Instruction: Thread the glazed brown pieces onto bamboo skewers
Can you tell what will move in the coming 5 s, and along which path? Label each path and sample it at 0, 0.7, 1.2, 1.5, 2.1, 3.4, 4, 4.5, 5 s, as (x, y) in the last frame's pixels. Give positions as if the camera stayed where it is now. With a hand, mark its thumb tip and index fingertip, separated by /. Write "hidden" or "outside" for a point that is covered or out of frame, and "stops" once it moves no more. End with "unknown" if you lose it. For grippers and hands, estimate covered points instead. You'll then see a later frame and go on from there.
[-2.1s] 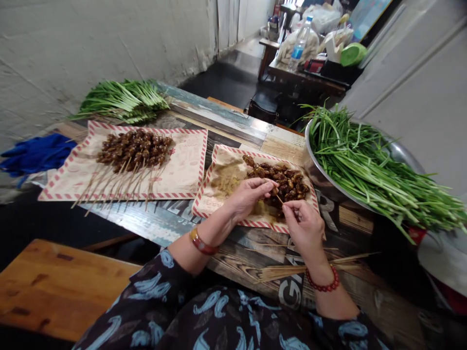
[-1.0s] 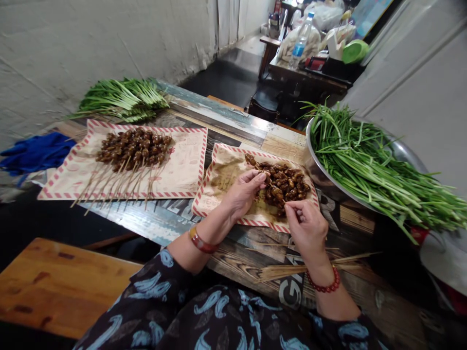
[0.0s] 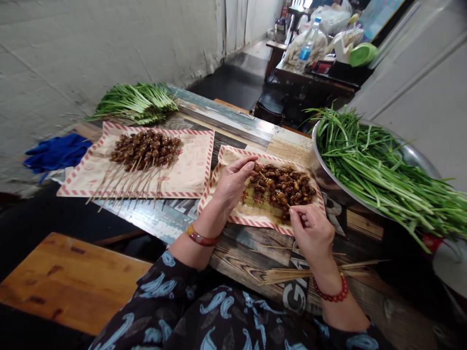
left hand: (256, 164)/(257, 159) (259, 165)/(260, 161) (261, 169)/(263, 165) (258, 163)/(264, 158) (263, 168)/(266, 166) (276, 184)/(282, 177) (280, 185)/(276, 183) (266, 172)/(269, 172) (253, 162)/(257, 161)
right hand: (293, 210)/(290, 213) (293, 210)/(289, 214) (289, 210)/(286, 216) (291, 209)/(288, 213) (291, 209)/(287, 211) (289, 208)/(286, 211) (288, 209)/(286, 211) (284, 211)/(283, 212) (283, 213)/(282, 214)

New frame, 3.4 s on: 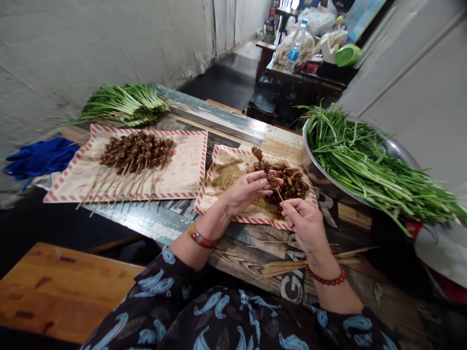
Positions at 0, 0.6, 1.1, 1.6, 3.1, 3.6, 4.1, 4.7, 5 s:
bamboo skewer with glazed brown pieces: (274, 183) (273, 185) (268, 187) (264, 186) (158, 154) (150, 169) hidden hidden hidden
left hand: (269, 180)/(276, 174) (273, 182)/(270, 180) (260, 169)/(263, 169) (247, 160)/(251, 159) unknown
right hand: (283, 204)/(281, 206) (282, 204)/(281, 207) (279, 207)/(278, 208) (278, 209)/(277, 210) (167, 174)/(189, 176) (154, 182)/(161, 186) (222, 177)/(231, 179) (289, 244)/(283, 243) (284, 238)/(284, 242)

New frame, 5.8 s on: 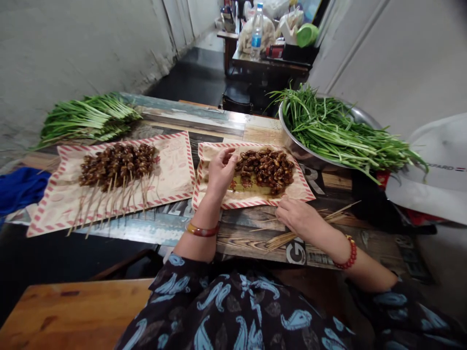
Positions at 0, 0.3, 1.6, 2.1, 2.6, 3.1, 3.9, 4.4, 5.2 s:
bamboo skewer: (276, 216) (276, 216) (275, 173) (274, 172) stops
glazed brown piece: hidden (237, 157) (251, 166) (250, 164) (251, 166) (250, 161) (248, 158) (247, 161) (249, 162)
left hand: (238, 155)/(236, 149) (239, 157)/(239, 155) (255, 167)/(253, 163) (254, 165)/(251, 163) (255, 167)/(252, 164) (252, 165)/(248, 160) (247, 157)/(244, 157) stops
right hand: (277, 216)/(281, 220) (283, 210)/(282, 215) (283, 180)/(275, 171) (283, 180)/(275, 171) (282, 181)/(274, 172) stops

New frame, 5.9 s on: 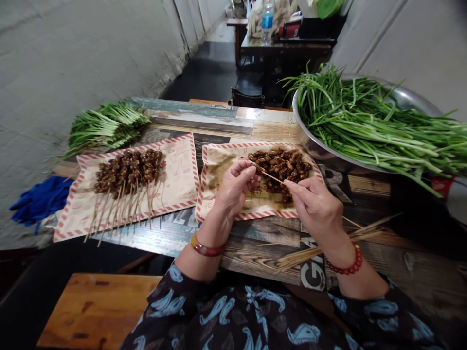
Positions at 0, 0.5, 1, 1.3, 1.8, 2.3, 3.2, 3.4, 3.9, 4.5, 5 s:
glazed brown piece: (258, 171) (262, 174) (265, 174) (264, 172) (266, 175) (275, 183) (283, 175) (285, 175) (284, 178) stops
left hand: (258, 169)/(251, 166) (264, 172)/(254, 170) (266, 173)/(259, 169) (261, 170)/(262, 163) (264, 172)/(263, 171) (272, 179)/(273, 176) (250, 165)/(251, 162) (256, 176)/(255, 175) (257, 173)/(257, 172) (251, 169)/(248, 157) (246, 166)/(243, 156)
right hand: (295, 191)/(285, 182) (294, 190)/(283, 183) (291, 190)/(281, 184) (289, 191)/(280, 184) (289, 190)/(284, 191) (285, 190)/(283, 186) (296, 186)/(292, 185) (298, 186)/(292, 185) (297, 188)/(292, 187) (295, 189)/(289, 186) (295, 191)/(288, 186)

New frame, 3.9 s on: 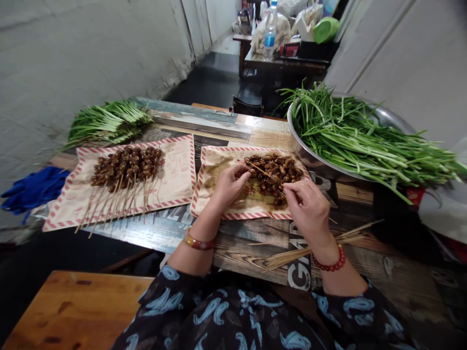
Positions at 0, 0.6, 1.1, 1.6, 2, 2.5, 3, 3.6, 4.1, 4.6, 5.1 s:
bamboo skewer: (279, 183) (277, 183) (276, 184) (275, 184) (275, 184) (275, 184) (274, 185) (275, 185) (272, 188) stops
glazed brown piece: (276, 180) (274, 180) (273, 181) (272, 183) (272, 182) (272, 182) (271, 183) (272, 183) (268, 184) stops
left hand: (251, 175)/(252, 174) (246, 169)/(244, 159) (242, 166)/(240, 158) (241, 166)/(238, 156) (241, 166)/(238, 156) (244, 167)/(241, 157) (249, 170)/(246, 161) (249, 167)/(252, 163) (244, 167)/(245, 161) (246, 167)/(247, 164) (249, 169)/(252, 165)
right hand: (288, 190)/(283, 189) (286, 191)/(280, 188) (285, 193)/(280, 188) (285, 193)/(279, 188) (285, 194)/(279, 188) (285, 193)/(279, 188) (283, 193)/(278, 188) (283, 192)/(279, 190) (281, 194)/(275, 190) stops

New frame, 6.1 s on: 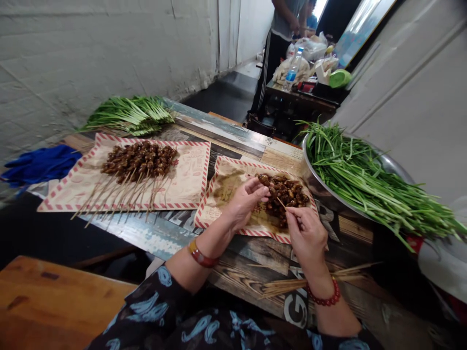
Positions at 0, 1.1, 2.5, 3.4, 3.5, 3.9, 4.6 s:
bamboo skewer: (283, 205) (281, 205) (293, 203) (285, 203) (284, 203) (286, 203) (281, 204)
glazed brown piece: hidden hidden hidden (257, 179) (257, 180) (254, 177) (248, 174)
left hand: (270, 188)/(269, 180) (263, 182)/(266, 180) (261, 197)/(262, 194) (261, 184)/(258, 174) (262, 183)/(258, 175) (254, 178)/(251, 170) (249, 175)/(243, 169)
right hand: (290, 213)/(285, 213) (289, 214)/(283, 214) (302, 212)/(295, 211) (295, 214)/(289, 211) stops

